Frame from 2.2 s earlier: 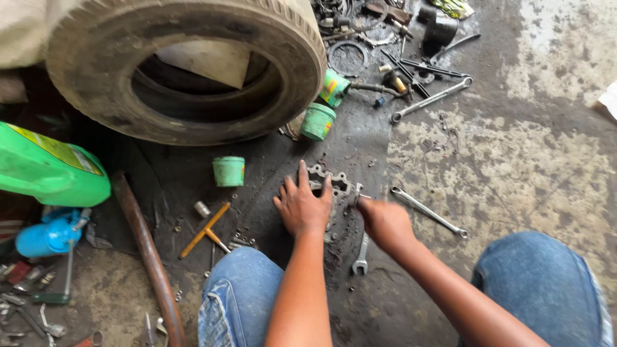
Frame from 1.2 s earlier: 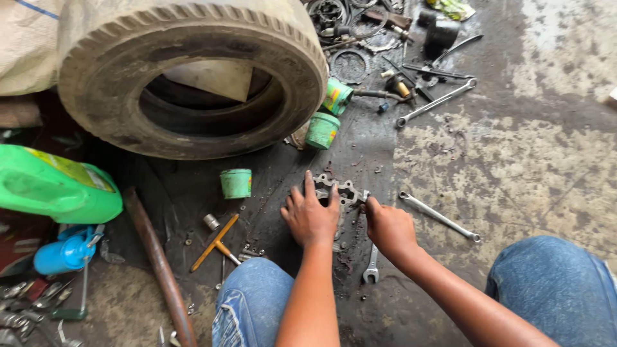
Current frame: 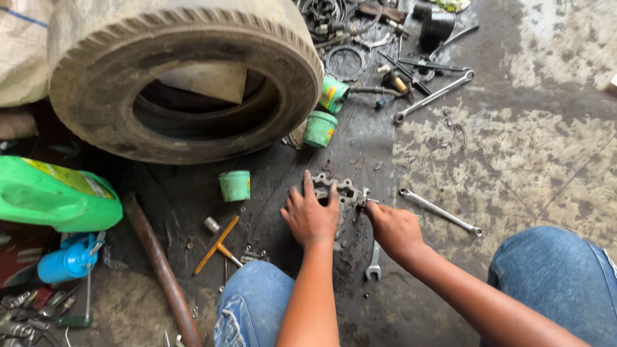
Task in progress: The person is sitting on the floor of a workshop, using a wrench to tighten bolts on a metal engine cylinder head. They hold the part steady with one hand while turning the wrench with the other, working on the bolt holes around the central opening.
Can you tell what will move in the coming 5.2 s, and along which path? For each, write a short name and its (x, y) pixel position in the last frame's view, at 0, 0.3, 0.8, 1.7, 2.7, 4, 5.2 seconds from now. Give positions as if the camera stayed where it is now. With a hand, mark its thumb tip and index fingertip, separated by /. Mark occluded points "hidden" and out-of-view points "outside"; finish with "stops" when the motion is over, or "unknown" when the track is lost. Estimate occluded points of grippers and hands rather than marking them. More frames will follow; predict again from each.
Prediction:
small metal scraper blade: (362, 203) (362, 210) (369, 197) (366, 192) (364, 203) (373, 194) (356, 191)
left hand: (335, 187)/(304, 172) (334, 187)/(304, 171) (335, 188)/(304, 171) (335, 187)/(304, 172) (339, 186)/(309, 170) (339, 177)/(308, 164) (323, 202)/(291, 206)
right hand: (374, 216)/(373, 212) (371, 219)/(372, 217) (375, 203)/(383, 204) (369, 199)/(375, 201) (370, 208)/(372, 208) (375, 201)/(384, 203) (362, 196)/(367, 195)

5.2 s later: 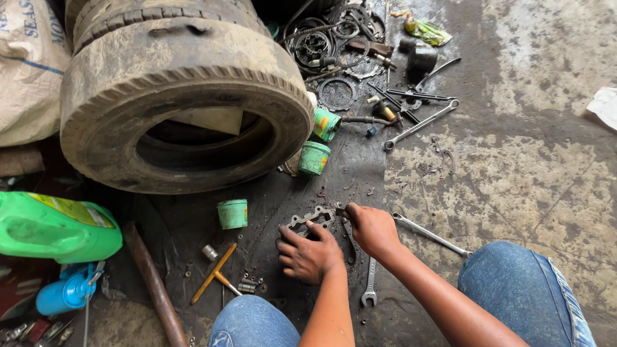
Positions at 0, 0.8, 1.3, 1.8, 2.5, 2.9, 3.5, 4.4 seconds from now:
small metal scraper blade: (341, 212) (340, 226) (339, 223) (340, 218) (337, 238) (341, 223) (354, 209) (351, 258)
right hand: (347, 217)/(352, 216) (351, 235)/(351, 226) (350, 232)/(345, 223) (351, 232)/(347, 223) (350, 239)/(347, 236) (352, 226)/(350, 221) (361, 217)/(362, 216) (370, 261)/(356, 256)

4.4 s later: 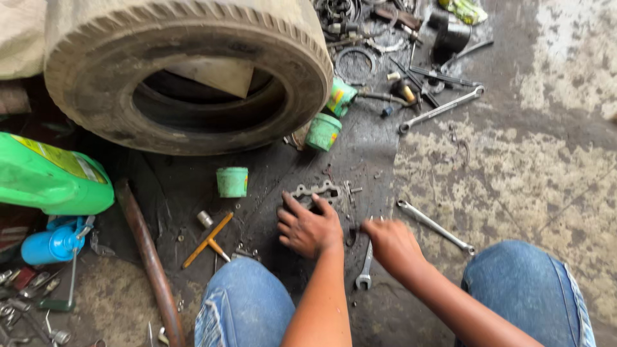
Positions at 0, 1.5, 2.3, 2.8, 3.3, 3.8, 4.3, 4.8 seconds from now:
small metal scraper blade: (358, 228) (355, 233) (359, 221) (358, 222) (348, 228) (349, 224) (346, 212) (355, 216)
right hand: (376, 233)/(363, 227) (377, 240)/(370, 236) (376, 229)/(370, 223) (374, 232)/(367, 226) (366, 234)/(362, 231) (360, 229)/(360, 228) (363, 215)/(362, 214) (369, 214)/(370, 216)

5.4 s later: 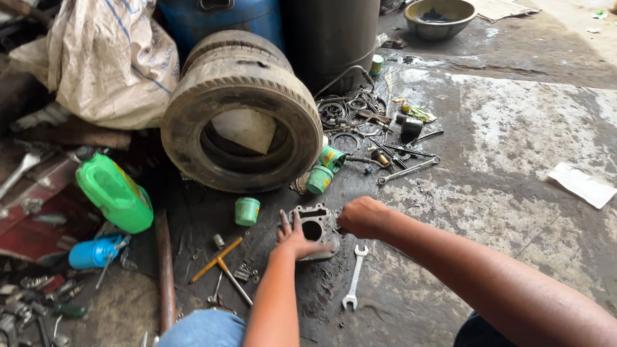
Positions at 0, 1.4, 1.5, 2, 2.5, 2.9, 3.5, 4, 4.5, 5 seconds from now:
metal engine cylinder block: (314, 230) (313, 229) (311, 231) (304, 223) stops
small metal scraper blade: (340, 229) hidden hidden (325, 209) (324, 218) (322, 216) (322, 220) (323, 221) (328, 219) (322, 229)
left hand: (331, 245)/(291, 208) (321, 218)/(297, 200) (320, 222)/(295, 203) (317, 213)/(298, 195) (314, 201)/(280, 183) (317, 205)/(288, 184) (317, 207)/(288, 189) (316, 206)/(288, 189) (315, 204)/(289, 191) (316, 206)/(291, 195)
right hand: (348, 228)/(352, 229) (399, 212)/(412, 213) (375, 201)/(382, 204) (327, 209)/(335, 211) (328, 220)/(331, 221) (326, 217)/(331, 220) (332, 225)/(329, 222) (331, 222)/(332, 224) (333, 223)/(336, 226) (333, 229)/(331, 229)

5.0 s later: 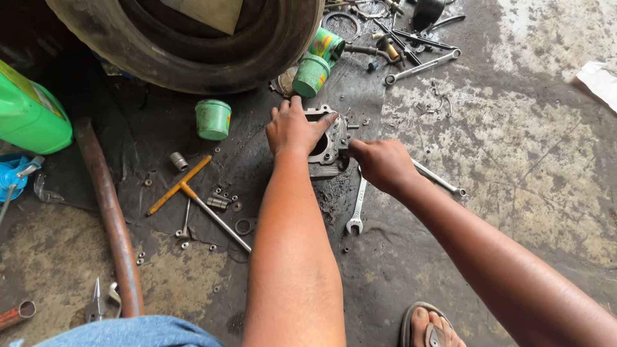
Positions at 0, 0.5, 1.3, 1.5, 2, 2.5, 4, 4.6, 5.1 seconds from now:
small metal scraper blade: (344, 151) (343, 155) (341, 143) (341, 156) (352, 153) (344, 167) (367, 130) (348, 118) (350, 120)
left hand: (336, 120)/(298, 105) (337, 118)/(296, 100) (318, 109)/(271, 117) (311, 112)/(261, 121) (312, 114)/(274, 123) (325, 126)/(279, 123) (300, 114)/(277, 120) (314, 100)/(298, 107) (326, 90)/(309, 110)
right hand: (360, 150)/(355, 151) (348, 152)/(356, 157) (342, 160)/(351, 167) (343, 155)/(352, 161) (356, 157)/(363, 162) (348, 166)/(359, 173) (370, 126)/(378, 141) (361, 121)/(358, 119) (358, 126)/(356, 125)

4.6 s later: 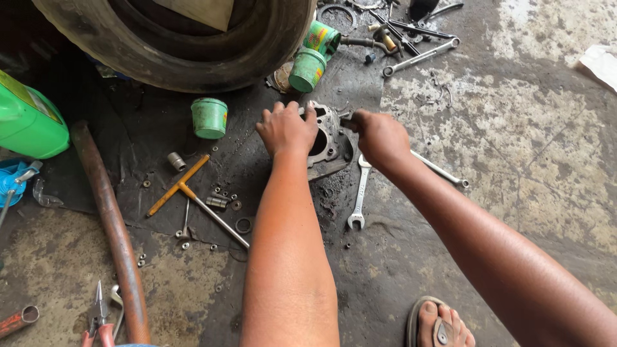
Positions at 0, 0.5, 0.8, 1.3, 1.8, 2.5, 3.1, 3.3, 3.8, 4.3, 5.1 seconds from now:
small metal scraper blade: (346, 122) (348, 124) (345, 128) (345, 130) (343, 143) (343, 127) (352, 123) (350, 124) (365, 120) (346, 113) (342, 148)
left hand: (310, 105)/(295, 113) (322, 96)/(306, 115) (324, 97)/(304, 113) (320, 95)/(305, 112) (317, 95)/(303, 112) (315, 96)/(305, 112) (316, 95)/(305, 113) (315, 95)/(304, 110) (315, 97)/(304, 109) (323, 100)/(306, 111) (326, 106)/(314, 113)
right hand: (359, 125)/(356, 123) (357, 130)/(355, 129) (347, 127)/(355, 133) (345, 128)/(355, 134) (343, 137)/(354, 147) (350, 129)/(355, 129) (355, 122)/(366, 129) (351, 120)/(357, 128) (368, 117)/(366, 126) (360, 114)/(351, 112) (361, 150)/(354, 150)

